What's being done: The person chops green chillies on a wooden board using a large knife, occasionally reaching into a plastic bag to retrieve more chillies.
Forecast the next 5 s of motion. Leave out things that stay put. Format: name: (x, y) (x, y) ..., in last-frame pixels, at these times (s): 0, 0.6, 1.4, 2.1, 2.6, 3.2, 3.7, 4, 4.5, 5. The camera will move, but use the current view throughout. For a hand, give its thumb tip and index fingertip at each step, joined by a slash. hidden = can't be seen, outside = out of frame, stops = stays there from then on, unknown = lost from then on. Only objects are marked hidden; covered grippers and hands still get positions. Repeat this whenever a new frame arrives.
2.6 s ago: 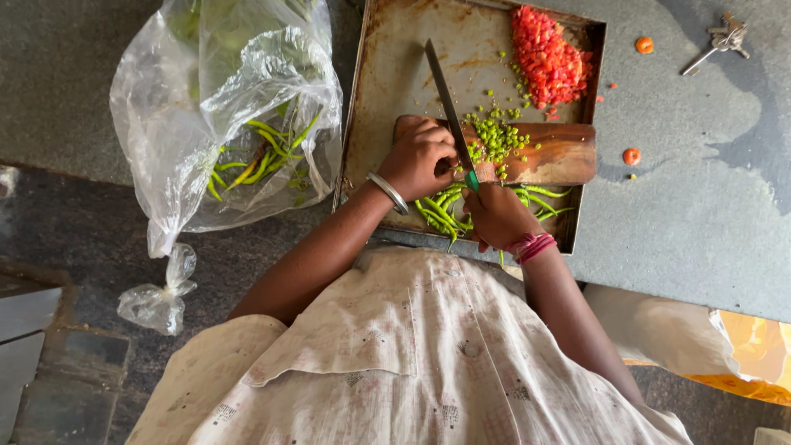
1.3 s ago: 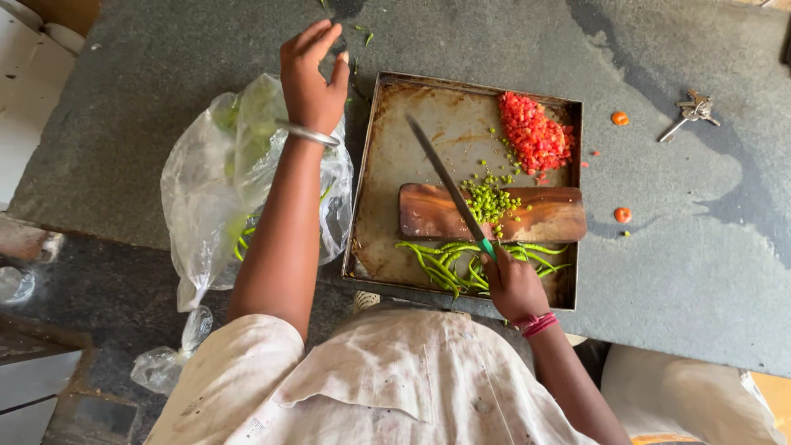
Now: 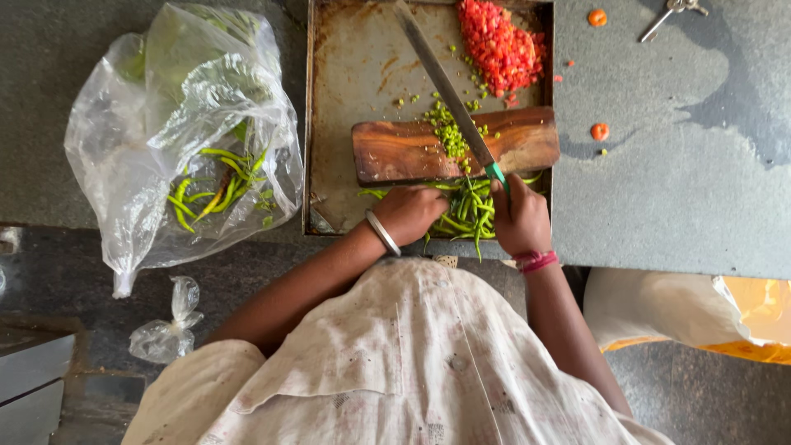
large knife with green handle: (457, 109) (467, 102) (439, 126) (436, 136) (434, 123) (426, 118) (434, 114) stops
green chilli: hidden (395, 144) (402, 158) (419, 156) (419, 161) (422, 160) (428, 157) (426, 157) (423, 159) (417, 162)
left hand: (436, 211)/(437, 210) (370, 133)/(376, 129) (384, 166)/(387, 173) (416, 163)/(421, 153) (420, 166)/(424, 158) (422, 166)/(424, 158) (429, 166)/(426, 153) (427, 165)/(430, 149) (427, 164)/(429, 149) (423, 169)/(423, 148)
right hand: (494, 182)/(506, 195) (503, 185)/(507, 197) (481, 198)/(489, 208) (460, 214)/(473, 164) (453, 209)/(462, 148) (445, 208)/(455, 150) (453, 198)/(465, 146) (446, 208)/(462, 150) (450, 195)/(462, 144) (450, 192)/(463, 140)

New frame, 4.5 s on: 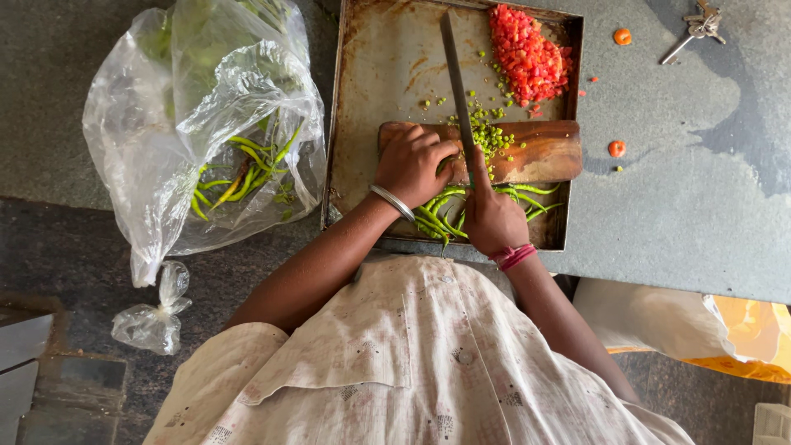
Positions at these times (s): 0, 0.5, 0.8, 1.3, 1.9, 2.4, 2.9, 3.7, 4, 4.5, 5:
large knife with green handle: (462, 111) (463, 112) (459, 118) (459, 111) (458, 111) (435, 111) (455, 112) (448, 102) (463, 104) (467, 104) (475, 99)
left hand: (450, 165)/(455, 150) (446, 169)/(448, 149) (442, 162)/(448, 146) (440, 166)/(441, 162) (442, 161)/(443, 154) (440, 162)/(442, 154) (436, 160)/(436, 150) (441, 163)/(439, 156) stops
right hand: (469, 197)/(486, 147) (471, 195)/(489, 144) (471, 199)/(484, 149) (468, 200)/(483, 147) (466, 196)/(480, 144) (457, 203)/(463, 148) (468, 200)/(487, 148) (468, 197)/(475, 145) (475, 190)/(487, 140) (474, 191)/(488, 140) (481, 189)/(501, 139)

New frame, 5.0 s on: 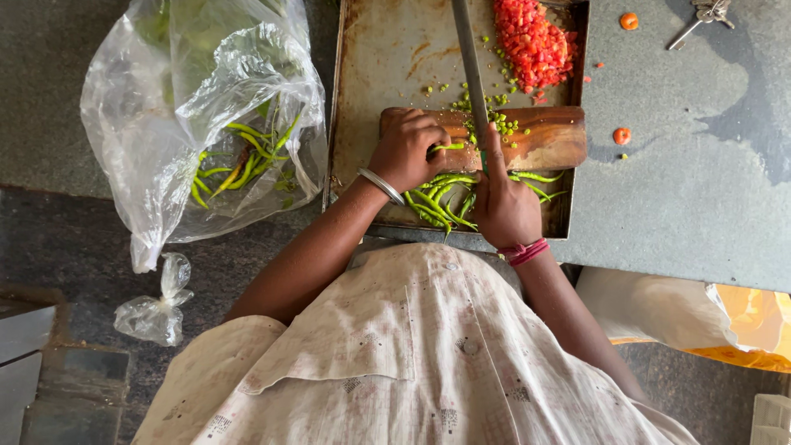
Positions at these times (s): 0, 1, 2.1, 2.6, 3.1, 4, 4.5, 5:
large knife with green handle: (475, 87) (477, 86) (461, 87) (479, 79) (448, 90) (450, 81) (462, 78) (436, 95)
right hand: (482, 180)/(501, 128) (480, 174)/(498, 122) (474, 187)/(486, 133) (480, 173)/(506, 121) (472, 185)/(478, 127) (471, 191)/(482, 131) (475, 182)/(489, 124) (460, 188)/(466, 135)

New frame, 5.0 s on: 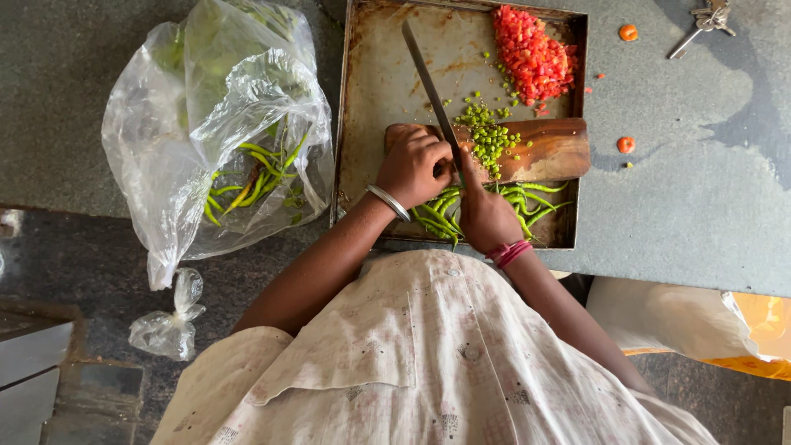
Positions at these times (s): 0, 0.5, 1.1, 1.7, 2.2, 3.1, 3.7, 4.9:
large knife with green handle: (440, 111) (453, 94) (462, 97) (458, 105) (445, 108) (504, 115) (525, 89) (497, 110)
left hand: (448, 166)/(445, 162) (449, 166)/(444, 156) (445, 163)/(445, 157) (447, 163)/(446, 158) (450, 163)/(450, 157) (391, 25)/(381, 28) (454, 215)/(453, 209) (419, 188)/(419, 184)
right hand: (465, 200)/(470, 148) (478, 193)/(488, 139) (477, 195)/(490, 140) (475, 193)/(487, 139) (472, 202)/(475, 147) (512, 205)/(532, 156) (526, 194)/(550, 144) (511, 208)/(522, 160)

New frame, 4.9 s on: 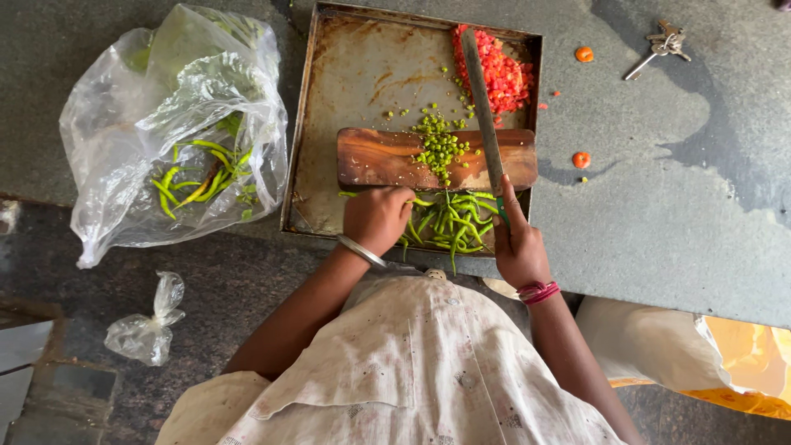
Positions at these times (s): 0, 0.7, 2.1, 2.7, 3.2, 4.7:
large knife with green handle: (486, 130) (468, 123) (446, 152) (448, 154) (446, 151) (442, 140)
wooden cutting board: (436, 159) (470, 173) (472, 166) stops
green chilli: (418, 201) hidden (434, 182) stops
left hand: (411, 203)/(411, 200) (431, 172)/(413, 152) (442, 183)/(440, 183) stops
right hand: (500, 224)/(511, 177) (483, 220)/(497, 174) (459, 226)/(470, 221) (470, 224)/(485, 225) (464, 224)/(476, 226) (453, 211)/(468, 210)

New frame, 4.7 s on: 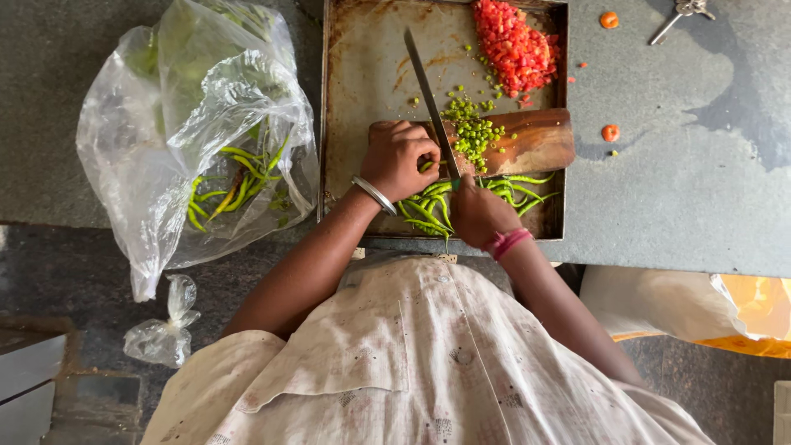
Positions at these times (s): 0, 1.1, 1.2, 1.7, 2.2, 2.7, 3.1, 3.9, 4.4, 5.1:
large knife with green handle: (435, 117) (435, 104) (434, 117) (430, 117) (434, 117) (438, 130) (430, 125) (429, 108) (428, 122) (439, 102)
right hand: (450, 193)/(465, 191) (446, 193)/(469, 170) (455, 195)/(469, 181) (451, 206)/(468, 195) (452, 195)/(464, 187) (461, 204)/(472, 196) (456, 203)/(468, 191) (441, 189)/(455, 185) (454, 197)/(468, 189) (458, 185)/(474, 183)

